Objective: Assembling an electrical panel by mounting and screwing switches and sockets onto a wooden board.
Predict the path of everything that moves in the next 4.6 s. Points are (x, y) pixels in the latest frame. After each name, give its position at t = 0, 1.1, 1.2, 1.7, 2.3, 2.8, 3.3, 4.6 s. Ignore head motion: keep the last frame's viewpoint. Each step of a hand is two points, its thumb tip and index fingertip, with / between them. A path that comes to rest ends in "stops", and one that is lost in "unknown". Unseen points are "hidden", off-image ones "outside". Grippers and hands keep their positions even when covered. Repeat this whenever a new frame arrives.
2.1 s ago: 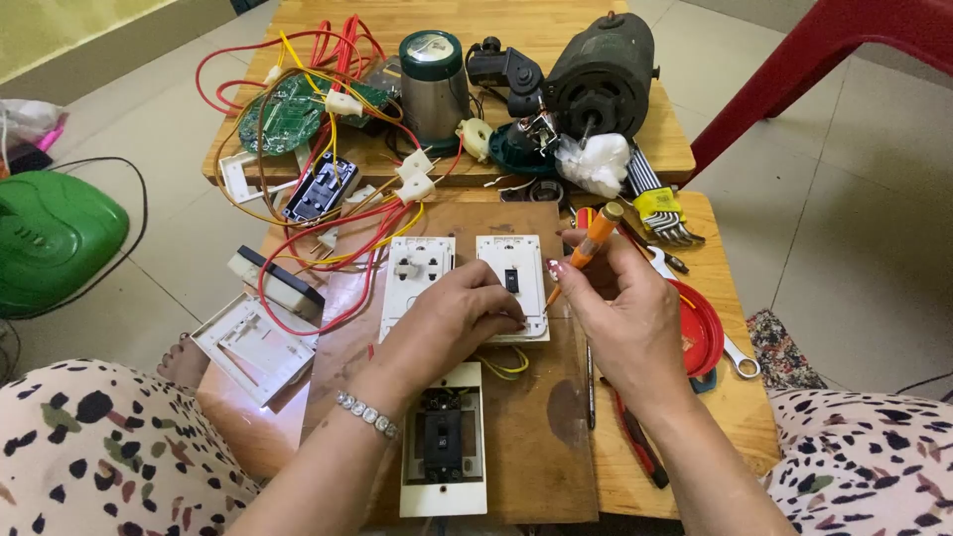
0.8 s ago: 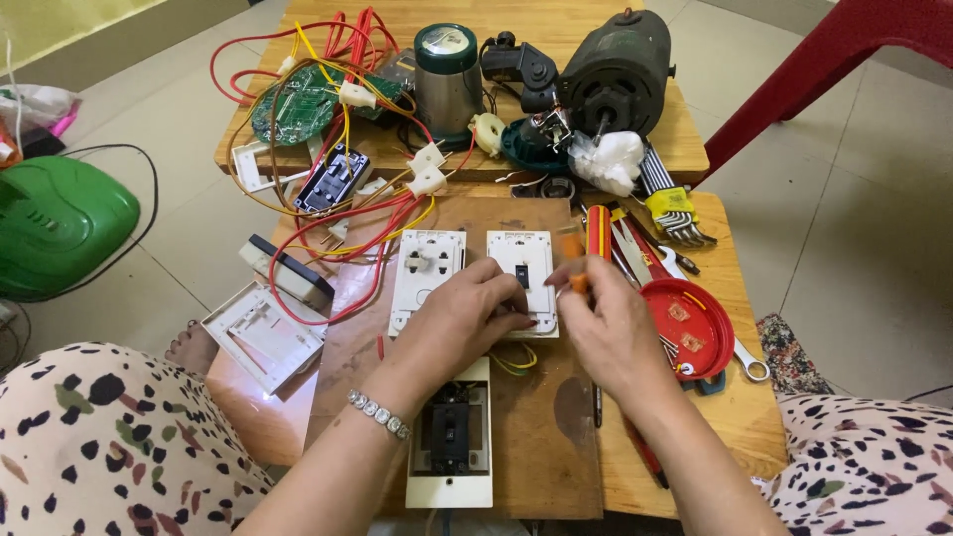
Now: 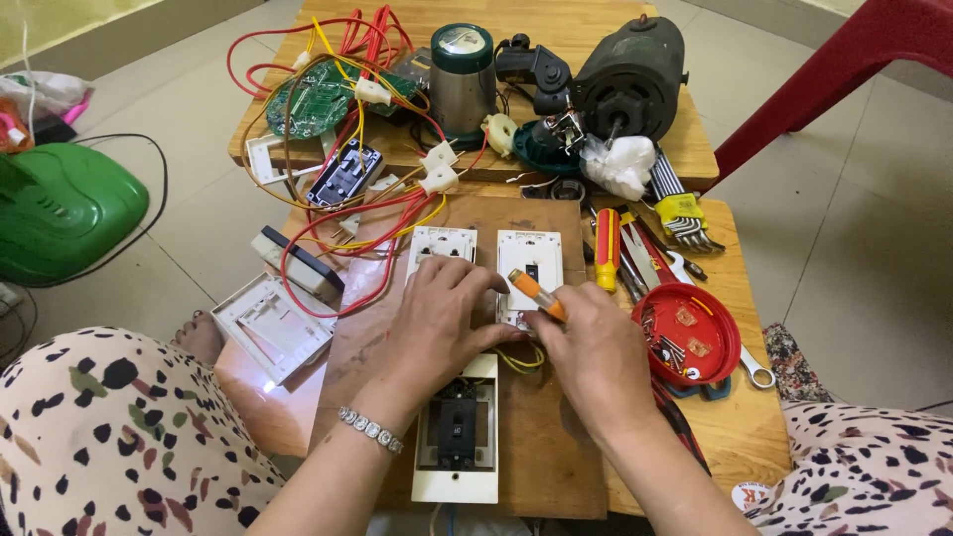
orange tester screwdriver: (548, 304) (544, 303) (543, 303) (539, 306) (545, 302) (542, 304) (539, 303) (583, 289)
left hand: (517, 336)/(504, 290) (516, 334)/(501, 289) (517, 334)/(500, 289) (518, 333)/(498, 291) (517, 334)/(501, 290) (517, 332)/(501, 291) (516, 333)/(500, 291) (534, 317)/(534, 310)
right hand: (533, 324)/(547, 318) (528, 321)/(548, 323) (530, 322)/(548, 323) (534, 322)/(548, 323) (531, 319)/(551, 323) (533, 323)/(548, 328) (529, 320)/(547, 327) (563, 299)/(570, 295)

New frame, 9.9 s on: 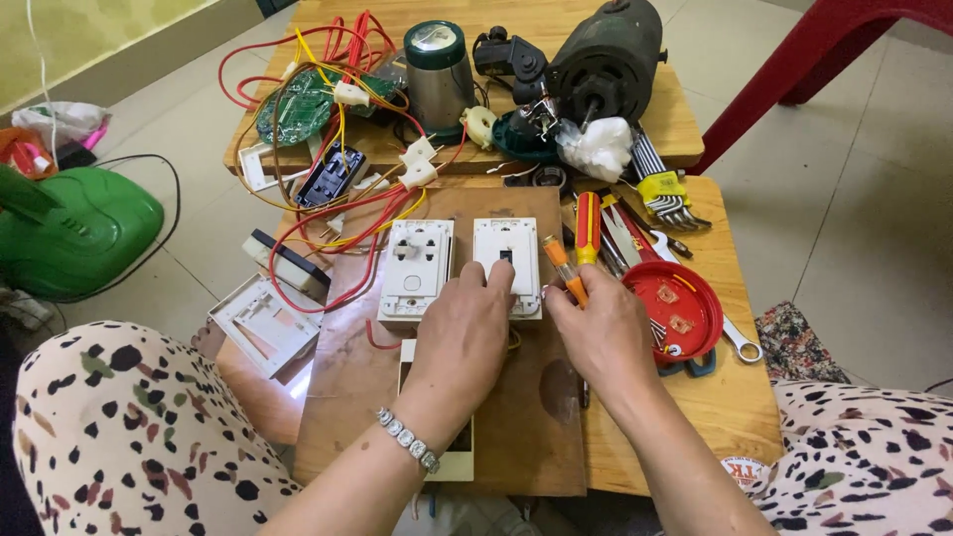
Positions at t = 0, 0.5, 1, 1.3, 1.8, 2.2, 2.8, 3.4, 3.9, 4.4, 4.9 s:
left hand: (509, 295)/(496, 292) (511, 289)/(494, 298) (510, 295)/(487, 301) (509, 298)/(488, 303) (508, 309)/(488, 309) (511, 305)/(493, 304) stops

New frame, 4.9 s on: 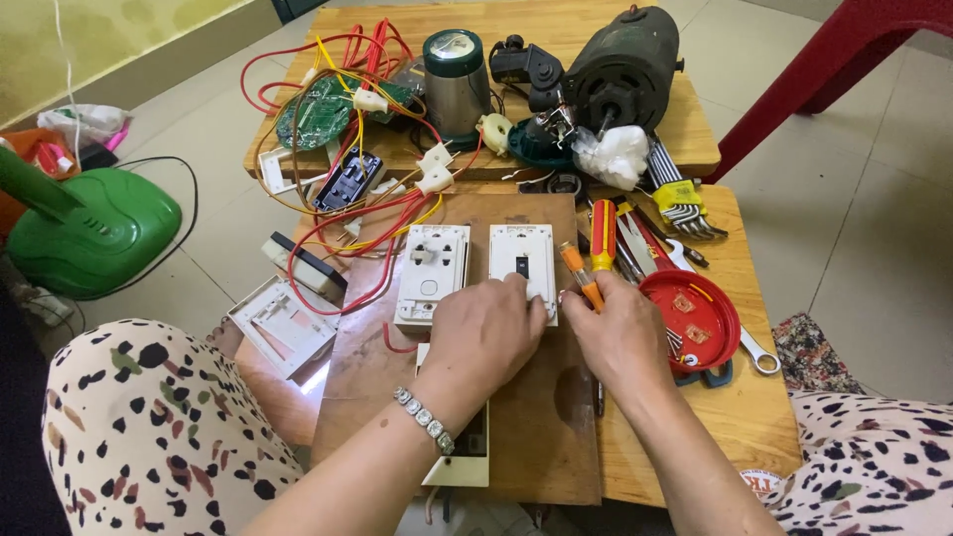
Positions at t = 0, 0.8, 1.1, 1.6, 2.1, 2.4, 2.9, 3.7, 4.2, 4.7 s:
left hand: (531, 297)/(507, 307) (531, 292)/(505, 304) (528, 293)/(506, 309) (528, 299)/(511, 292) (525, 303)/(521, 298) (530, 319)/(526, 297) (527, 311)/(526, 302) stops
right hand: (570, 300)/(571, 302) (570, 302)/(574, 302) (572, 303)/(573, 302) (566, 302)/(571, 302) (571, 271)/(582, 298) (586, 272)/(579, 242) (573, 343)/(560, 267) (587, 319)/(590, 264) stops

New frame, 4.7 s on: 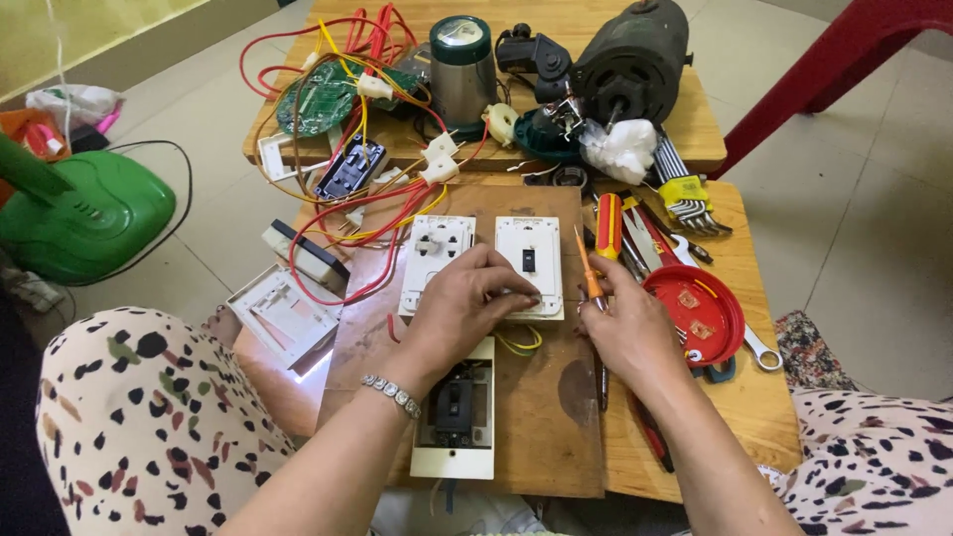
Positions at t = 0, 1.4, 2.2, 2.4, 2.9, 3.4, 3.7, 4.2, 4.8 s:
orange tester screwdriver: (590, 274) (590, 274) (573, 296) stops
right hand: (589, 313)/(594, 262) (591, 313)/(596, 262) (576, 326)/(576, 274) stops

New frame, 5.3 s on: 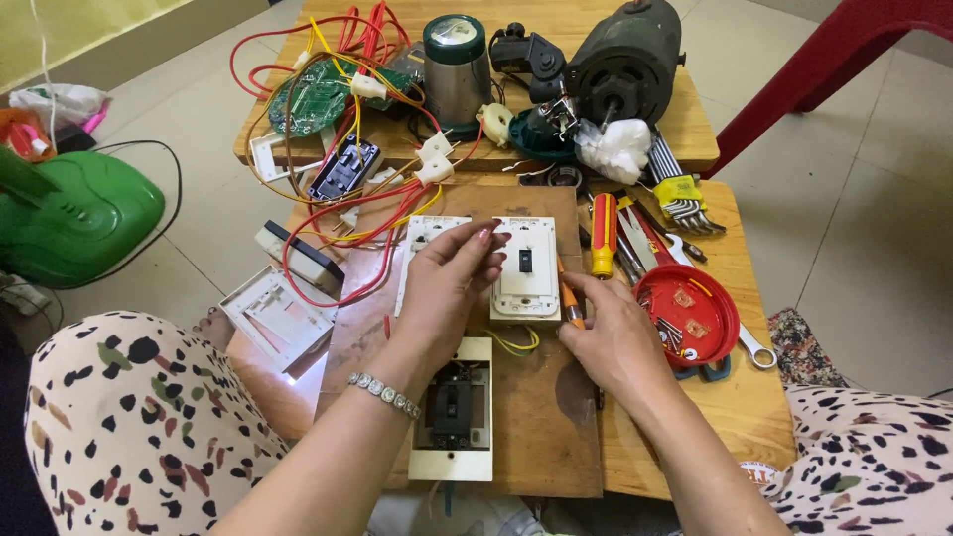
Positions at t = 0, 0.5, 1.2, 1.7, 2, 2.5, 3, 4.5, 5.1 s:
orange tester screwdriver: (570, 301) hidden hidden (582, 280) (608, 263) (577, 218) (563, 199) (523, 172) (549, 170)
left hand: (484, 235)/(492, 223) (599, 296)/(601, 282) (592, 281)/(602, 262) (498, 250)/(501, 220) (503, 244)/(509, 221) (508, 235)/(527, 227) (514, 237)/(532, 232) (523, 233)/(520, 227) (504, 222)/(518, 217)
right hand: (571, 333)/(569, 279) (573, 323)/(573, 292) (565, 329)/(574, 308) (586, 307)/(591, 274) (610, 273)/(605, 258) (579, 202)/(580, 210) (564, 175)/(562, 203) (513, 184)/(526, 177) (542, 188)/(544, 192)

